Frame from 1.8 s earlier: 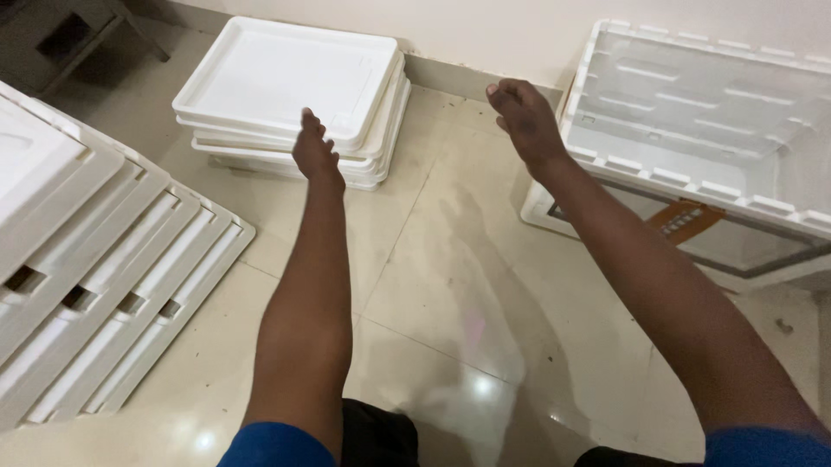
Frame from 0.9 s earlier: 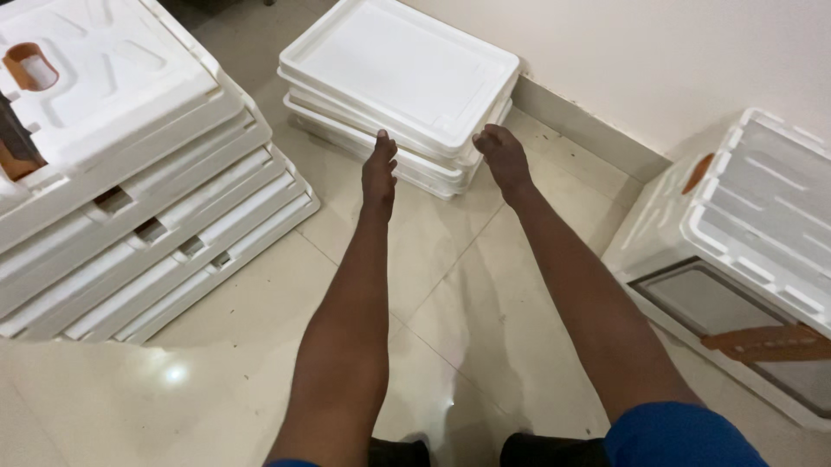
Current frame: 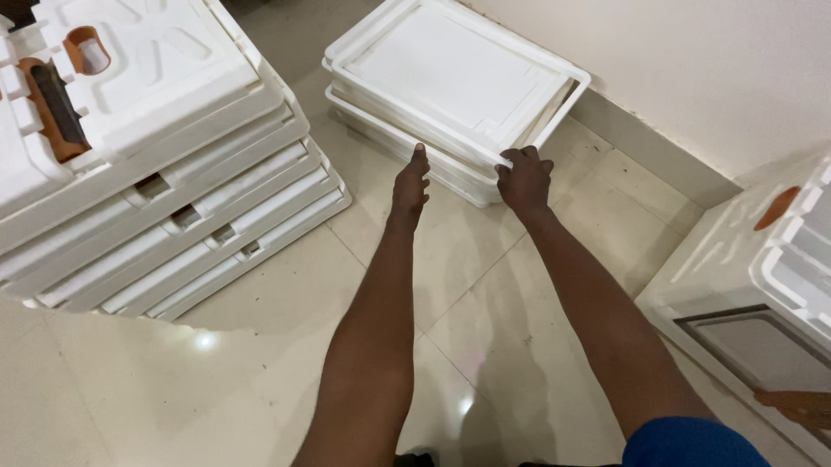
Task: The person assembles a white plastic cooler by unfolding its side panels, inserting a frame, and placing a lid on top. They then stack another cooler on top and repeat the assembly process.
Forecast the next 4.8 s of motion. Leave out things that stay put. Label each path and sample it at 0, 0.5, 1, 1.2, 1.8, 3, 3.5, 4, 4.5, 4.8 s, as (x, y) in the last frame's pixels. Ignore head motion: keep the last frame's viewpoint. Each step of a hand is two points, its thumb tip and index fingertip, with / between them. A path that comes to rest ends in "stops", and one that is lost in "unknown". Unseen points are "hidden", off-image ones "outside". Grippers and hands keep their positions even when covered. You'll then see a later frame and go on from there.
white rectangular plastic frame: (457, 74) (472, 95) (467, 112) (469, 113) (479, 111) outside outside outside outside outside
left hand: (420, 146)/(420, 157) (434, 149)/(430, 162) (444, 158)/(436, 167) (446, 159)/(439, 166) (435, 142)/(426, 170) (727, 214)/(727, 206) (742, 244)/(723, 223) (775, 282)/(766, 263) (757, 284)/(753, 270) (749, 283)/(749, 271)
right hand: (497, 168)/(503, 157) (550, 159)/(563, 159) (540, 189)/(550, 198) (539, 191)/(552, 199) (591, 194)/(602, 197) outside outside outside outside outside

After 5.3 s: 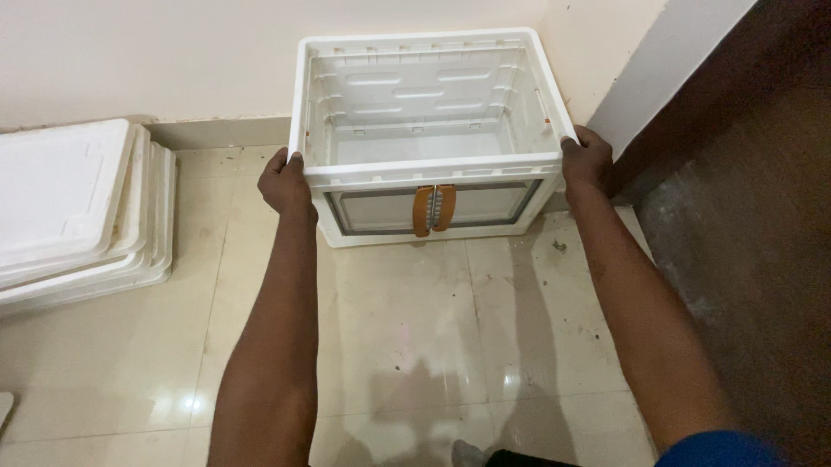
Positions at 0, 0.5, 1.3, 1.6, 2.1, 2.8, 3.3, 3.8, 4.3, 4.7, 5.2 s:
left hand: (297, 156)/(291, 149) (298, 161)/(292, 153) (299, 163)/(295, 152) (301, 161)/(297, 153) (298, 160)/(293, 149) (343, 154)/(322, 136) (390, 183)/(394, 169) (391, 185)/(396, 173) (358, 149)/(347, 133) (302, 157)/(292, 140) (305, 162)/(301, 160)
right hand: (564, 140)/(566, 132) (568, 142)/(569, 130) (566, 144)/(569, 135) (577, 141)/(576, 131) (566, 141)/(568, 128) (488, 154)/(484, 151) (438, 183)/(435, 163) (437, 183)/(434, 163) (493, 138)/(506, 115) (563, 142)/(573, 123) (559, 137)/(567, 127)

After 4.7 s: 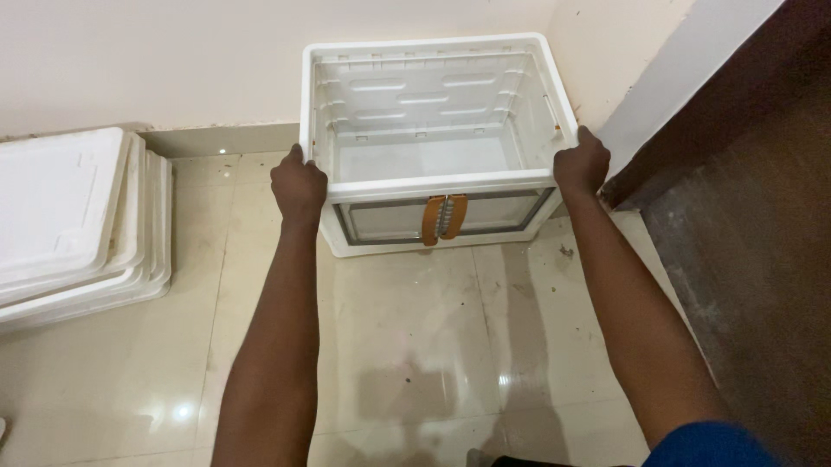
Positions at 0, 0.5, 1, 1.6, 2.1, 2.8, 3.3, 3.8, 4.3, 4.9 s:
white rectangular plastic frame: (434, 112) (437, 112) (430, 120) (430, 133) (433, 138) (447, 134) (438, 123) (452, 108) (446, 115) (443, 109)
left hand: (308, 167)/(298, 149) (311, 172)/(307, 170) (306, 136)/(302, 118) (326, 102)/(324, 67) (369, 101)/(364, 57) (352, 93)/(349, 66) (324, 142)/(318, 120) (330, 173)/(318, 178) (320, 180)/(319, 190) (322, 165)/(323, 189)
right hand: (569, 155)/(579, 135) (566, 149)/(574, 140) (546, 128)/(558, 99) (501, 85)/(518, 41) (455, 94)/(461, 51) (473, 116)/(492, 67) (536, 138)/(555, 125) (473, 207)/(462, 161) (487, 193)/(474, 180) (489, 185)/(476, 170)

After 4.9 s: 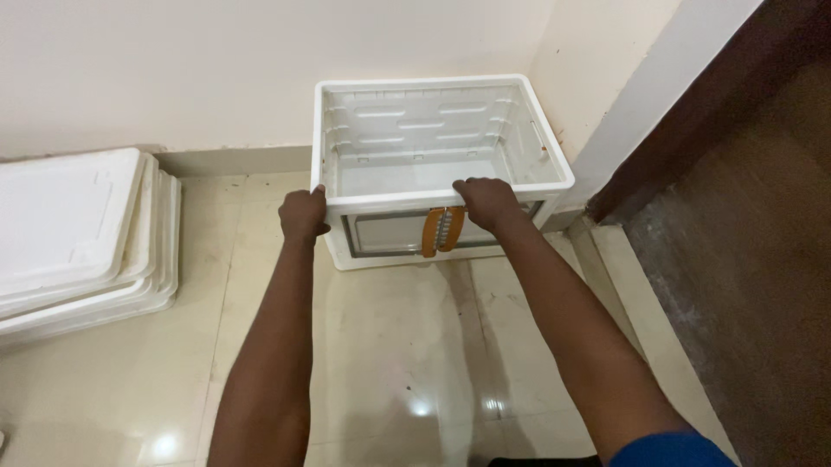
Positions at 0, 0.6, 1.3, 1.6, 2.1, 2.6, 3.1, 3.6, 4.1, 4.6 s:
white rectangular plastic frame: (432, 136) (432, 140) (435, 147) (445, 210) stops
white flat plastic lid: (47, 223) (47, 223) (47, 223) (47, 223) (47, 223) (47, 223) (47, 223) (47, 223) (17, 208) (47, 210)
left hand: (323, 186)/(322, 208) (351, 196)/(327, 215) (315, 184)/(309, 197) (236, 173)/(257, 190) (149, 173)/(181, 194) (64, 197)/(90, 199) (8, 271)/(35, 263) outside outside (1, 304)/(36, 307)
right hand: (475, 204)/(464, 191) (453, 208)/(448, 182) (496, 186)/(515, 185) (395, 164)/(409, 156) (263, 156)/(276, 160) (195, 144)/(219, 146) (45, 153)/(87, 169) (121, 221)/(145, 231) (103, 226)/(125, 229) (115, 219)/(124, 209)

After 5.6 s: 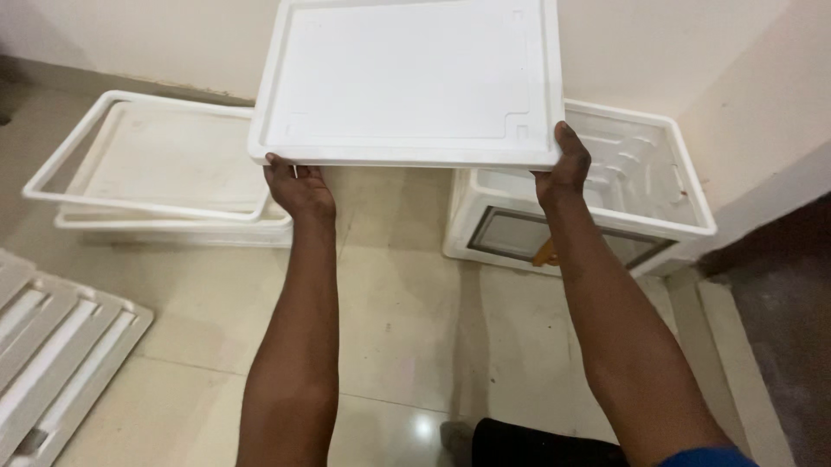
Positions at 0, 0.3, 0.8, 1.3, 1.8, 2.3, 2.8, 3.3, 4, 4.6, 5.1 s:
white flat plastic lid: (410, 75) (509, 101) (618, 117) (618, 145) (602, 156) (595, 159) (588, 159) (593, 159) (596, 156) (591, 163) (586, 162)
left hand: (268, 158)/(271, 145) (454, 151)/(450, 146) (569, 166)/(560, 165) (575, 179)/(566, 175) (562, 178)/(557, 175) (554, 175)/(554, 186) (559, 192)/(555, 207) (559, 201)/(562, 216) (577, 229)/(581, 210) (568, 225)/(569, 222) (572, 230)/(568, 221)
right hand: (563, 126)/(555, 121) (661, 174)/(653, 168) (685, 178)/(670, 182) (683, 197)/(670, 199) (669, 196)/(656, 197) (667, 198)/(648, 199) (644, 209)/(633, 211) (646, 215)/(636, 228) (606, 231)/(618, 206) (605, 231)/(611, 214) (607, 235)/(611, 216)

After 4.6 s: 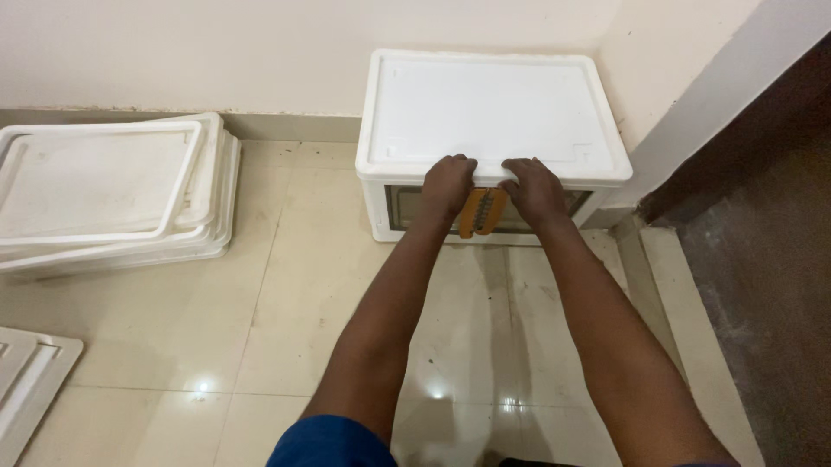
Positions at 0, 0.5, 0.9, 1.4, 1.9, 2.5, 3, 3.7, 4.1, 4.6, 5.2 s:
left hand: (467, 180)/(467, 176) (470, 184)/(465, 176) (442, 183)/(409, 155) (412, 178)/(362, 149) (401, 145)/(361, 119) (264, 125)/(235, 110) (250, 117)/(241, 111) outside outside outside outside
right hand: (501, 181)/(505, 162) (505, 185)/(507, 165) (550, 175)/(599, 157) (567, 172)/(630, 165) (476, 137)/(511, 121) (388, 118)/(411, 102) (310, 92)/(333, 89) (64, 104)/(104, 103) outside outside outside

